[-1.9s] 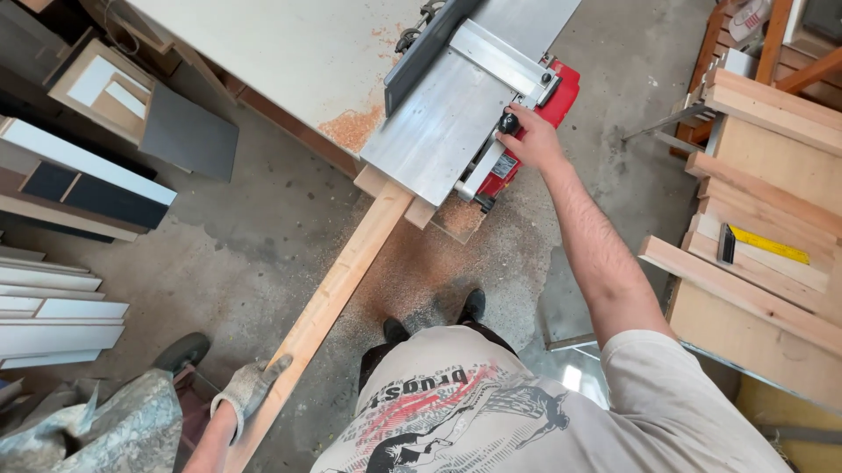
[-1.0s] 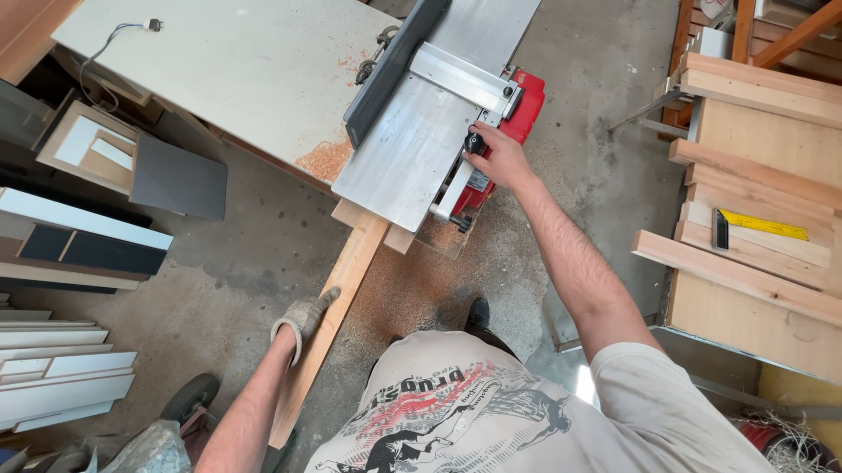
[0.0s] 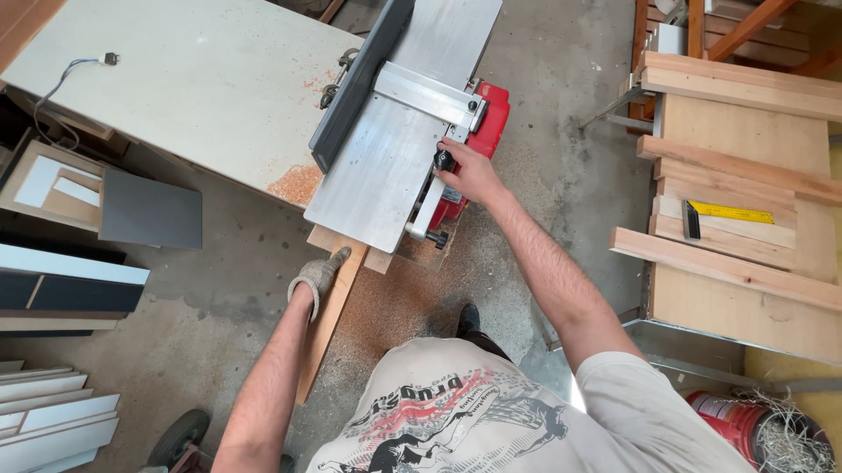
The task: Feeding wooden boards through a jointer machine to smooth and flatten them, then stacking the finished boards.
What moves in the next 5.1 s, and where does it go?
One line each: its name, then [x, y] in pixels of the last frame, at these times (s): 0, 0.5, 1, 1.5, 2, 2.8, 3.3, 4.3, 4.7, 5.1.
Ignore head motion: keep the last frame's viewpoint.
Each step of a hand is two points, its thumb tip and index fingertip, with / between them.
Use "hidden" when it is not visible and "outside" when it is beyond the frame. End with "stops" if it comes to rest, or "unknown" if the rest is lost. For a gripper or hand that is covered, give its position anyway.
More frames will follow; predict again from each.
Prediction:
light wooden board: [335, 297] [333, 291] [339, 283] [345, 262] [345, 248] hidden hidden outside outside outside
left hand: [351, 251]/[334, 269] [311, 326]/[307, 333] [311, 318]/[311, 329] [330, 270]/[325, 278] [318, 250]/[333, 254] [309, 222]/[344, 213] [321, 237]/[324, 240] [455, 152]/[439, 154] stops
right hand: [437, 174]/[438, 145] [435, 173]/[438, 145] [437, 174]/[439, 146] [438, 175]/[439, 146] [438, 175]/[439, 146] [436, 174]/[439, 145] [435, 176]/[439, 147] [502, 84]/[496, 80] outside/[508, 7] outside

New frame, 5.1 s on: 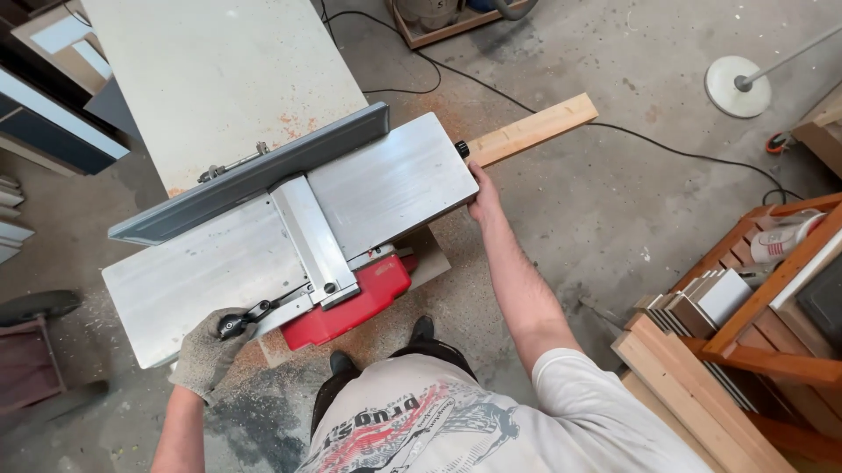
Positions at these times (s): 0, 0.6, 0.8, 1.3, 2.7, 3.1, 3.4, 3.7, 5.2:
light wooden board: [524, 134] [535, 134] [550, 145] [665, 276] outside outside outside outside [35, 369]
crank handle with black knob: [233, 326] [231, 323] [230, 323] [230, 321] [216, 294] [218, 288] [220, 292] [225, 291] [228, 288]
left hand: [256, 328]/[249, 314] [257, 330]/[245, 311] [256, 328]/[244, 310] [247, 327]/[244, 310] outside outside outside outside [63, 345]/[69, 342]
right hand: [470, 160]/[463, 162] [482, 157]/[484, 160] [528, 154]/[523, 157] [735, 274]/[716, 251] [216, 318]/[237, 302] [217, 307]/[232, 297] [219, 310]/[234, 299] [224, 310]/[239, 298] [229, 308]/[241, 298]

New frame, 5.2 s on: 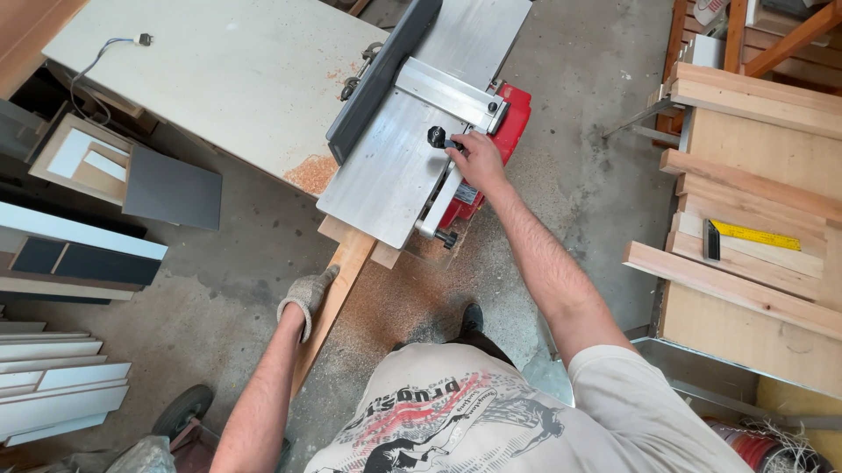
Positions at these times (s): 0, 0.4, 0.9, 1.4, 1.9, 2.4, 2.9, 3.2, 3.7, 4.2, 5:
light wooden board: [337, 286] [341, 285] [341, 281] [344, 273] [348, 261] [354, 249] [355, 235] [404, 152] [466, 50] outside outside
left hand: [337, 269]/[324, 288] [350, 251]/[336, 270] [319, 298]/[311, 309] [304, 306]/[311, 313] [316, 282]/[322, 286] [330, 258]/[335, 262] [336, 232]/[346, 238] [342, 224]/[350, 226] [416, 213]/[414, 207] [483, 148]/[464, 141] [479, 137]/[463, 141]
right hand: [448, 152]/[451, 140] [448, 152]/[452, 140] [447, 152]/[450, 141] [447, 152]/[450, 141] [447, 152]/[451, 141] [447, 153]/[451, 141] [447, 151]/[451, 140] [446, 150]/[450, 139] [449, 152]/[452, 140] [462, 156]/[459, 144] [561, 64]/[554, 68]

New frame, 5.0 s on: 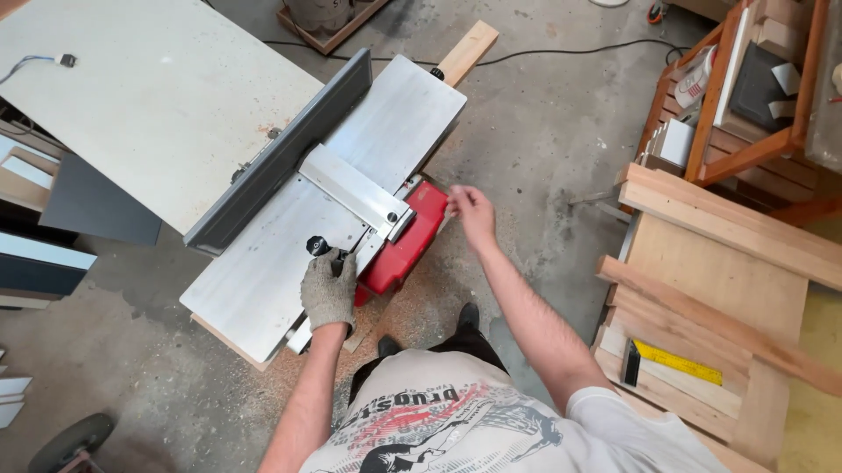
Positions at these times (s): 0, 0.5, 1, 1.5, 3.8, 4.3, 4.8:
light wooden board: [466, 53] [466, 53] [467, 56] [476, 49] [722, 302] [713, 304] [700, 291]
crank handle with black knob: [318, 246] [320, 247] [320, 252] [319, 255] hidden hidden [294, 250]
right hand: [456, 189]/[452, 189] [477, 88]/[467, 104] [465, 73]/[454, 93] [454, 79]/[449, 90] [734, 293]/[728, 304] [723, 296]/[719, 303] [643, 202]/[645, 190]

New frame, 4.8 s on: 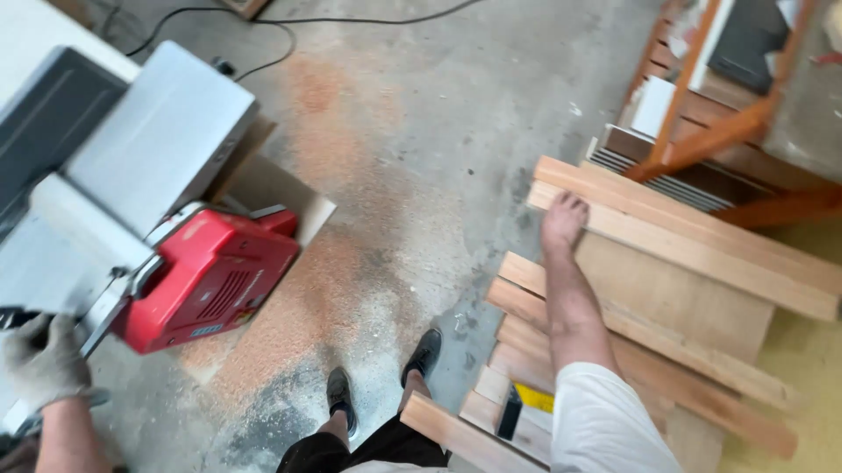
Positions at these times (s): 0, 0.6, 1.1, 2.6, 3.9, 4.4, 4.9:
light wooden board: [682, 251] [808, 180] outside outside outside outside outside
crank handle with black knob: [13, 318] [15, 344] [46, 312] [10, 358] stops
left hand: [64, 313]/[61, 316] [65, 350]/[59, 338] [86, 334]/[84, 312] outside outside outside outside
right hand: [561, 209]/[568, 192] [794, 213]/[829, 212] outside [12, 366]/[13, 360] [10, 375]/[23, 361] [10, 372]/[22, 360] [3, 375]/[17, 362]

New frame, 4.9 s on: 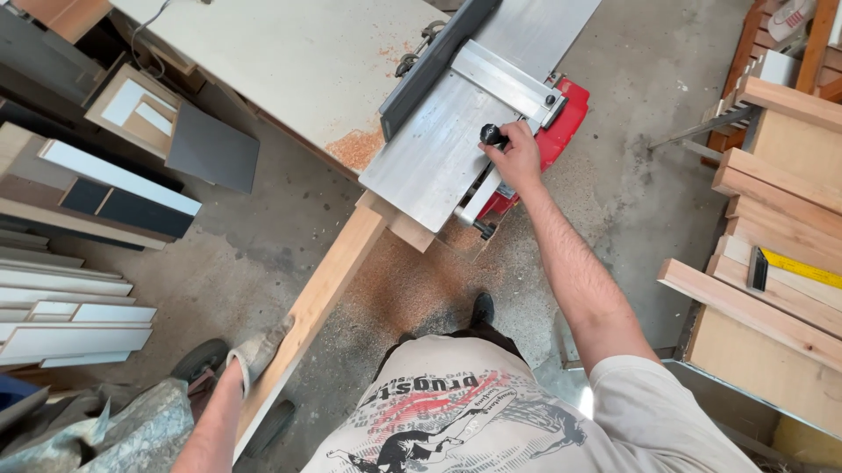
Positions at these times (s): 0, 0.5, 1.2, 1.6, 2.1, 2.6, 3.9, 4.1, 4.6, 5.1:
light wooden board: [313, 310] [419, 184] [459, 187] [452, 190] [321, 289] [310, 340] [354, 267] [361, 260] [367, 246] [371, 245]
left hand: [294, 319]/[298, 332] [427, 157]/[408, 178] [443, 190]/[437, 196] [415, 222]/[412, 228] [254, 363]/[242, 397] [252, 407]/[235, 436] [349, 272]/[337, 288] [357, 262]/[344, 277] [367, 244]/[352, 262] [379, 223]/[364, 240]
right hand: [482, 147]/[497, 135] [491, 143]/[500, 126] [501, 127]/[498, 155] [496, 127]/[492, 153] [490, 151]/[490, 137] [487, 148]/[489, 137] [490, 147]/[495, 134] stops

